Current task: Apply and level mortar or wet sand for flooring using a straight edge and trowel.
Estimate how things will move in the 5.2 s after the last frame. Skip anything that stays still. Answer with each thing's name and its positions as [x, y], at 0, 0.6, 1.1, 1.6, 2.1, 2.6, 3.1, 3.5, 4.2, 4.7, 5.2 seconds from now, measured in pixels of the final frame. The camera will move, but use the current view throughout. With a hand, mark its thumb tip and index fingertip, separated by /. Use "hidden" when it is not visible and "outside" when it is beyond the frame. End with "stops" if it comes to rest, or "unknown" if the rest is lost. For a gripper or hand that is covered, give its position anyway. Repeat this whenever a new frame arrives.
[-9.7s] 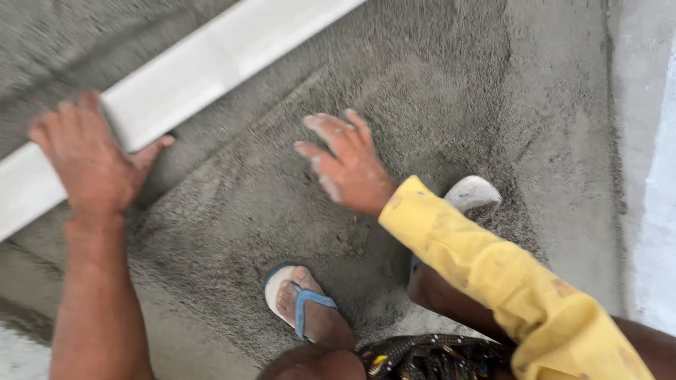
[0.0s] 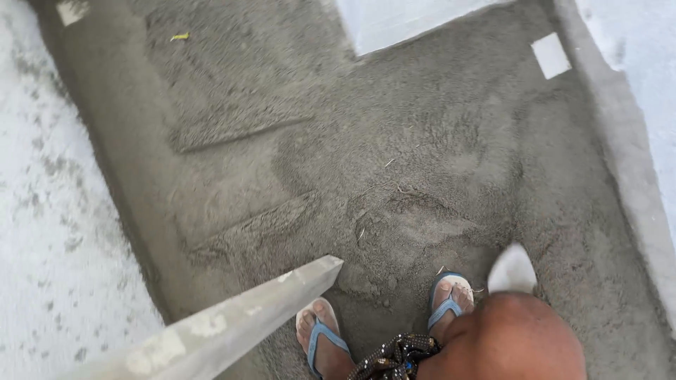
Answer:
long aluminium straight edge: hidden hidden [236, 260] [331, 175] [352, 182] [341, 173] [330, 159] [327, 159] [337, 163] [334, 167] [317, 163]
right hand: [518, 337]/[515, 323] outside/[340, 299] [395, 244]/[383, 194] [417, 165]/[395, 132] [409, 180]/[389, 147] [412, 165]/[386, 134] [390, 153]/[372, 124] [397, 146]/[376, 117] [406, 166]/[390, 133] [411, 170]/[396, 137] [396, 142]/[375, 114]

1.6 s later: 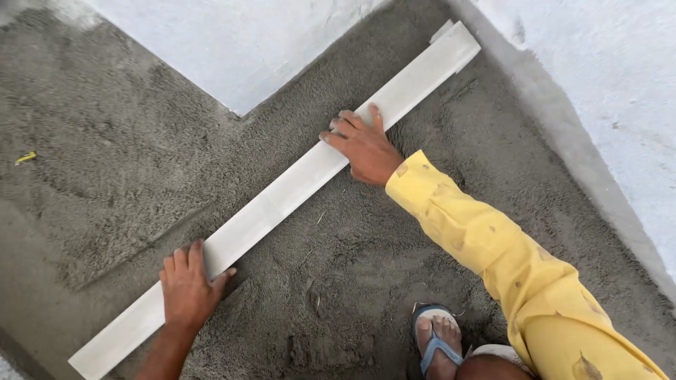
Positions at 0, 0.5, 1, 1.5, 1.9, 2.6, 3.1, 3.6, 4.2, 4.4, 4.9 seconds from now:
long aluminium straight edge: [280, 198] [304, 197] [290, 192] [273, 182] [271, 183] [282, 183] [281, 188] [262, 191] [297, 179] [300, 179] [311, 190]
left hand: [234, 274]/[197, 241] [247, 265]/[204, 236] [251, 258]/[206, 234] [237, 261]/[193, 238] [241, 249]/[196, 226] [237, 244]/[195, 209] [243, 251]/[206, 220] [241, 248]/[198, 226] [252, 250]/[211, 220] [252, 249]/[212, 219] [255, 260]/[216, 228]
right hand: [358, 160]/[326, 136] [356, 177]/[326, 152] [355, 161]/[319, 139] [329, 157]/[302, 135] [334, 147]/[303, 127] [350, 163]/[322, 137] [356, 164]/[330, 138] [331, 144]/[301, 124] [360, 150]/[328, 129] [363, 152]/[331, 132] [371, 172]/[342, 150]

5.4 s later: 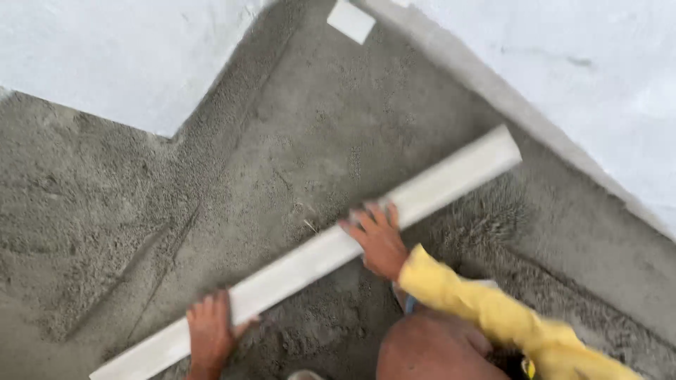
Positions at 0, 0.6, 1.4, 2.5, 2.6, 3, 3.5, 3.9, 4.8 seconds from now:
long aluminium straight edge: [312, 261] [303, 161] [334, 200] [323, 232] [325, 248] [308, 247] [286, 262] [317, 255] [273, 266]
left hand: [259, 318]/[226, 288] [253, 256]/[207, 235] [271, 282]/[230, 256] [269, 302]/[230, 276] [271, 311]/[232, 284] [267, 321]/[225, 295] [259, 359]/[220, 328] [291, 322]/[258, 301] [267, 309]/[227, 300]
right hand: [364, 241]/[337, 217] [351, 129]/[319, 108] [391, 181]/[362, 160] [390, 211]/[363, 190] [396, 227]/[368, 201] [374, 211]/[343, 194] [359, 207]/[324, 183] [388, 194]/[361, 168] [345, 222]/[312, 192]

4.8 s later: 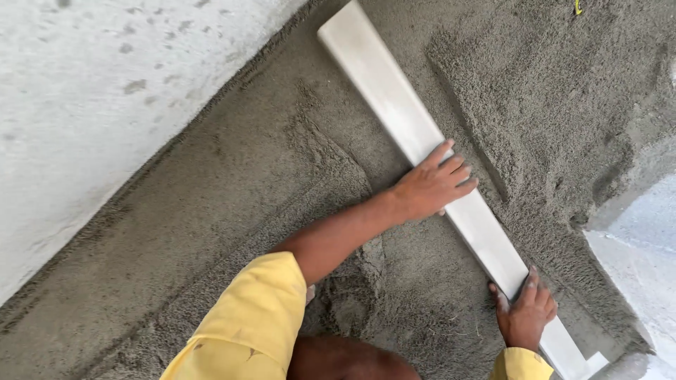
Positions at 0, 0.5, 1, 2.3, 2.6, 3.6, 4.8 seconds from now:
long aluminium straight edge: [465, 209] [472, 198] [514, 188] [548, 167] [548, 178] stops
left hand: [442, 209]/[477, 177] [456, 203]/[497, 171] [507, 159]/[530, 152] [548, 155]/[573, 139] [544, 164]/[572, 156] [525, 139]/[536, 132] [515, 78]/[527, 62]
right hand: [491, 287]/[536, 267] [504, 283]/[550, 264] [524, 277]/[573, 262] [543, 273]/[604, 267] [545, 278]/[598, 268] [544, 284]/[600, 282] [546, 279]/[603, 276]

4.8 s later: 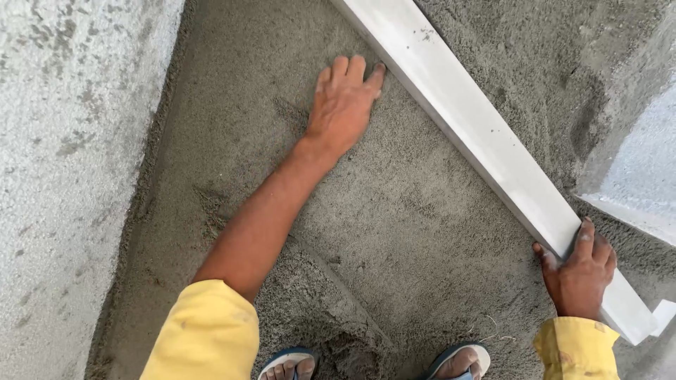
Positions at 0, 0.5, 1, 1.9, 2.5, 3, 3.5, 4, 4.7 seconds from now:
long aluminium straight edge: [486, 142] [495, 152] [462, 183] [439, 231] [417, 227] [411, 226] [409, 228] [419, 233] [426, 230]
left hand: [377, 88]/[381, 67] [436, 115]/[483, 84] [418, 150]/[448, 129] [403, 224]/[424, 186] [349, 103]/[366, 92] [331, 85]/[353, 75] [332, 76]/[340, 63] [330, 85]/[333, 79] [340, 58]/[339, 56]
right hand: [537, 248]/[593, 221] [534, 252]/[589, 223] [529, 274]/[573, 244] [535, 301]/[567, 267] [525, 307]/[553, 269] [525, 306]/[553, 275] [528, 309]/[555, 280] [524, 310]/[551, 275] [524, 308]/[550, 270]

